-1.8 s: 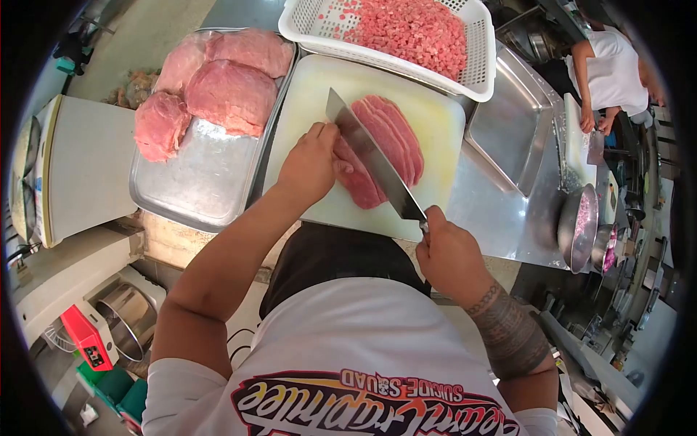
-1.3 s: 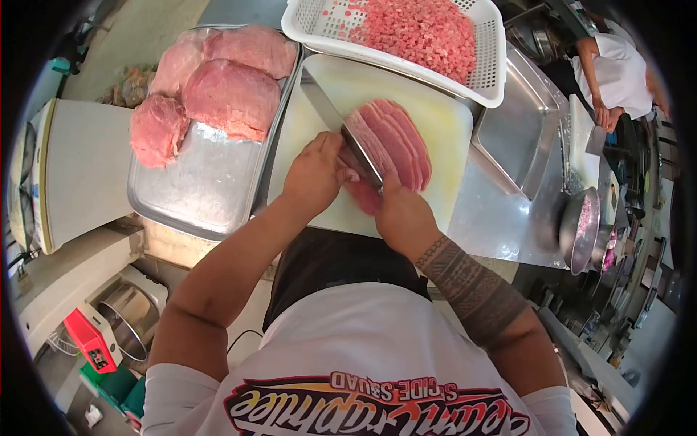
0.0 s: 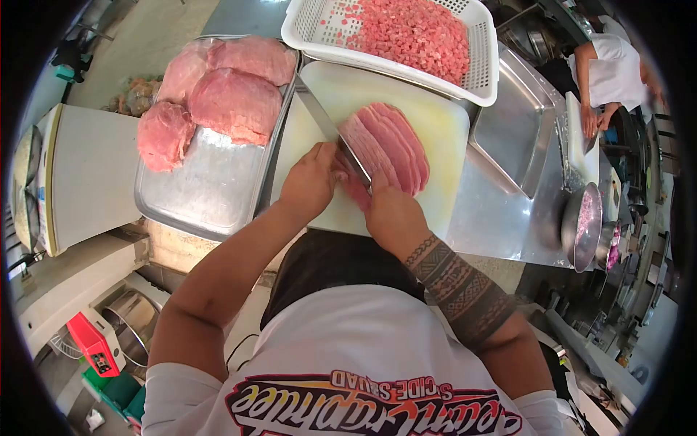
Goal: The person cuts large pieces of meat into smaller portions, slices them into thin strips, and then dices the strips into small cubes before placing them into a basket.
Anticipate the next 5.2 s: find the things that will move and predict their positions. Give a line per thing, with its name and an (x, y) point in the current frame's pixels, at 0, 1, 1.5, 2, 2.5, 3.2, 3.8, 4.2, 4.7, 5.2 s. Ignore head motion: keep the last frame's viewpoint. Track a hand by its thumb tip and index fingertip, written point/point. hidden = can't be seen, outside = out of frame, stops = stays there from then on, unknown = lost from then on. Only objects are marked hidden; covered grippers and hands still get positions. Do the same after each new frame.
large steel kitchen knife: (340, 140) (384, 191) (344, 154) (362, 182) (370, 192) (347, 169) (451, 175) (461, 203) (462, 203) (458, 193)
sliced raw pink meat: (382, 153) (379, 156) (380, 155) (380, 157) (380, 158) (380, 158) (391, 163) (396, 156) (398, 151) (398, 151)
long portion of raw pink meat: hidden hidden hidden hidden hidden hidden hidden (365, 183) (346, 178) (323, 100)
left hand: (342, 176)/(334, 151) (340, 172)/(334, 152) (338, 169)/(332, 160) (340, 171)/(334, 160) (336, 174)/(332, 159) (336, 176)/(330, 164) (344, 184)/(383, 150) (340, 190)/(380, 162) (335, 201)/(342, 156) (332, 87)/(327, 98)
right hand: (378, 203)/(380, 189) (425, 270)/(431, 258) (386, 225)/(391, 213) (397, 253)/(404, 240) (410, 269)/(417, 257) (389, 245)/(393, 232) (431, 256)/(442, 246) (430, 265)/(440, 259) (429, 264)/(441, 258) (440, 259)/(449, 254)

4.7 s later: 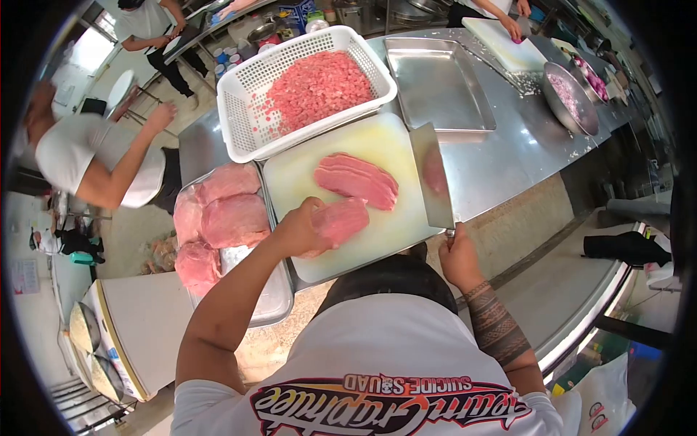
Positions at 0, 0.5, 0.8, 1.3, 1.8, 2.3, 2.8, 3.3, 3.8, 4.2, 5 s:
large steel kitchen knife: (433, 180) (423, 175) (419, 175) (420, 170) (410, 161) (398, 169) (391, 174) (388, 177) (394, 169) (369, 163) (369, 165)
sliced raw pink meat: (357, 180) (357, 180) (357, 180) (365, 184) (368, 188) stops
long portion of raw pink meat: (335, 225) (289, 182) stops
left hand: (334, 244)/(321, 211) (285, 171)/(291, 179) (284, 171)/(266, 160) (362, 204)/(363, 164) (367, 202)/(364, 174) (378, 201)/(342, 192) (391, 205)/(352, 183) (377, 199)/(361, 164) (375, 185)/(358, 160) stops
right hand: (444, 244)/(451, 233) (447, 234)/(453, 225) (446, 234)/(454, 226) (455, 219)/(463, 212) (451, 210)/(454, 200) (453, 207)/(449, 194) (444, 219)/(440, 207) (444, 221)/(443, 211) (454, 215)/(453, 204) (428, 204)/(424, 191) (423, 199)/(421, 195)

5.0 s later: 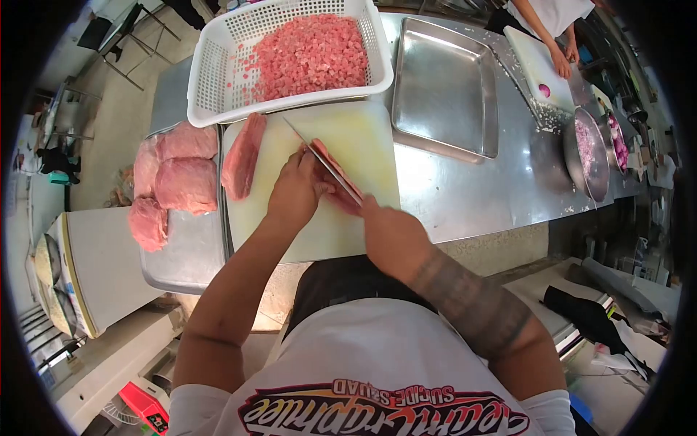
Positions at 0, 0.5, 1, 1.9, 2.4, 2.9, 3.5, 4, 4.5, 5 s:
large steel kitchen knife: (327, 166) (364, 174) (397, 180) (349, 180) (328, 170) (326, 167) (331, 177) (347, 170) (344, 180) (349, 178)
left hand: (332, 188)/(315, 154) (318, 170)/(314, 155) (292, 136)/(292, 133) (326, 185)/(316, 156) (326, 185)/(312, 156) (324, 189)/(311, 157) (326, 187)/(310, 160) (325, 184)/(313, 160) (276, 105)/(276, 93) (304, 155)/(291, 139)
right hand: (376, 222)/(376, 215) (412, 239)/(414, 226) (424, 251)/(431, 244) (402, 253)/(407, 243) (380, 232)/(377, 222) (373, 231)/(374, 217) (378, 234)/(377, 221) (395, 219)/(395, 206) (389, 239)/(391, 228) (395, 241)/(401, 233)

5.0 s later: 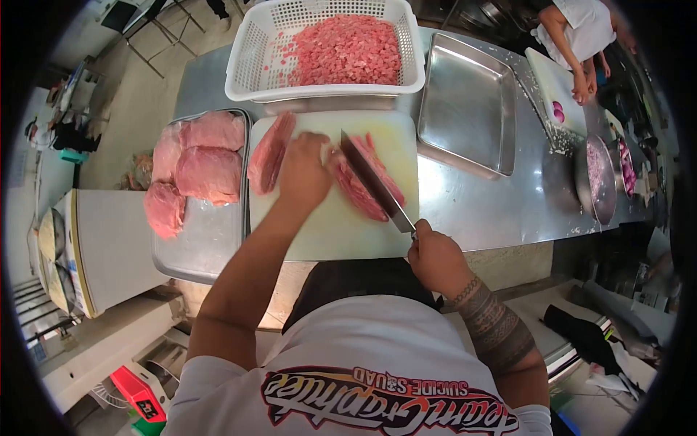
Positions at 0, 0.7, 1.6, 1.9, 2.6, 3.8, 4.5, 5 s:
large steel kitchen knife: (377, 183) (360, 172) (347, 170) (368, 175) (377, 190) (350, 170) (362, 194) (329, 159)
left hand: (335, 157)/(325, 140) (347, 186)/(337, 158) (348, 183)/(335, 164) (350, 187)/(335, 163) (348, 187)/(334, 164) (347, 187)/(333, 164) (346, 189)/(333, 167) (341, 189)/(328, 170)
right hand: (415, 246)/(422, 239) (405, 244)/(409, 231) (388, 226)/(388, 213) (412, 230)/(415, 221) (421, 267)/(429, 258) (394, 226)/(396, 218) (407, 267)/(411, 256) (371, 218)/(372, 213)

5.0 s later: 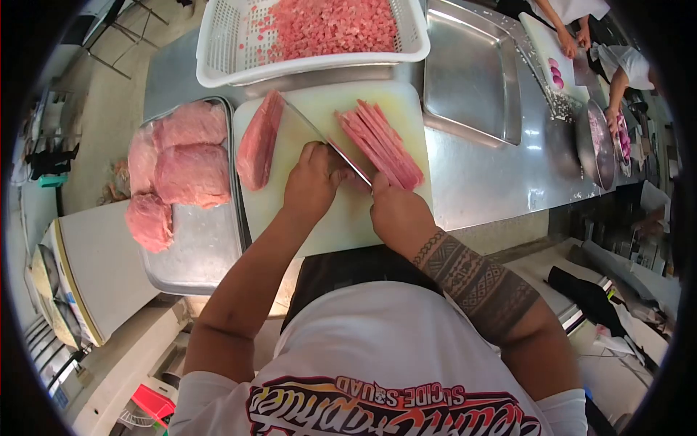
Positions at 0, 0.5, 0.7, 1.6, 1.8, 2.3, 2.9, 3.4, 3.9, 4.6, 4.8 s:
large steel kitchen knife: (329, 142) (354, 167) (366, 156) (440, 193) (430, 174) (412, 154) (393, 164) (421, 153) (411, 168) (387, 152) (381, 134)
sliced raw pink meat: (377, 147) (379, 153) (385, 155) (361, 174) (347, 179) (341, 175) (342, 175) (339, 172) stops
left hand: (345, 173)/(328, 153) (348, 174)/(331, 156) (351, 185)/(339, 145) (359, 201)/(354, 154) (356, 211)/(332, 163) (370, 192)/(345, 147) (373, 191)/(347, 147) (377, 165)/(361, 138) (380, 167)/(371, 145) (376, 164)/(367, 146) (375, 166)/(363, 148)
right hand: (383, 203)/(383, 197) (406, 231)/(405, 222) (413, 232)/(418, 221) (431, 266)/(442, 257) (433, 248)/(443, 237) (438, 226)/(444, 211) (435, 229)/(436, 209) (443, 216)/(439, 207) (439, 237)/(447, 230) (414, 219)/(423, 210) (410, 193)/(421, 188)

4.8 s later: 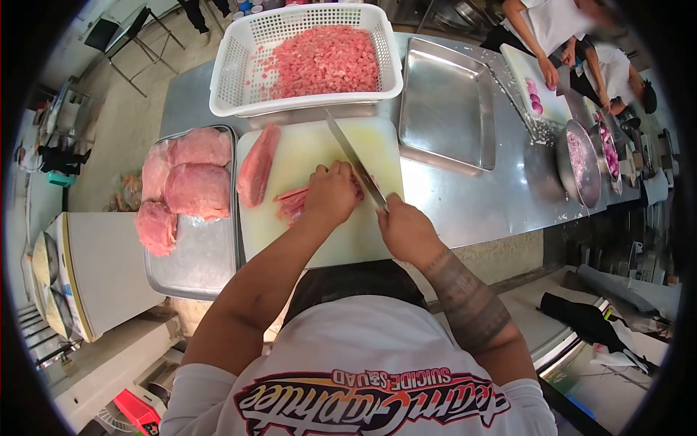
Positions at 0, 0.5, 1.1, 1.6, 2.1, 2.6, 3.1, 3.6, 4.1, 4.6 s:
large steel kitchen knife: (356, 161) (351, 161) (366, 179) (369, 174) (336, 150) (328, 149) (322, 147) (358, 191) (342, 175) (338, 171)
sliced raw pink meat: (319, 195) (320, 194) (318, 183) (313, 184) (311, 183) (314, 183) (316, 183) (322, 182) stops
left hand: (354, 191)/(344, 175) (355, 184)/(342, 172) (337, 204)/(312, 164) (334, 171)/(326, 157) (330, 172)/(323, 158) (329, 171)/(323, 160) (330, 171)/(322, 160) (325, 180)/(320, 167) stops
right hand: (381, 212)/(392, 209) (371, 215)/(380, 212) (391, 239)/(398, 223) (409, 235)/(415, 226) (382, 201)/(382, 186) (373, 198)/(375, 187) (361, 198)/(363, 185) (405, 254)/(406, 235) (397, 242)/(397, 218) (390, 236)/(391, 218)

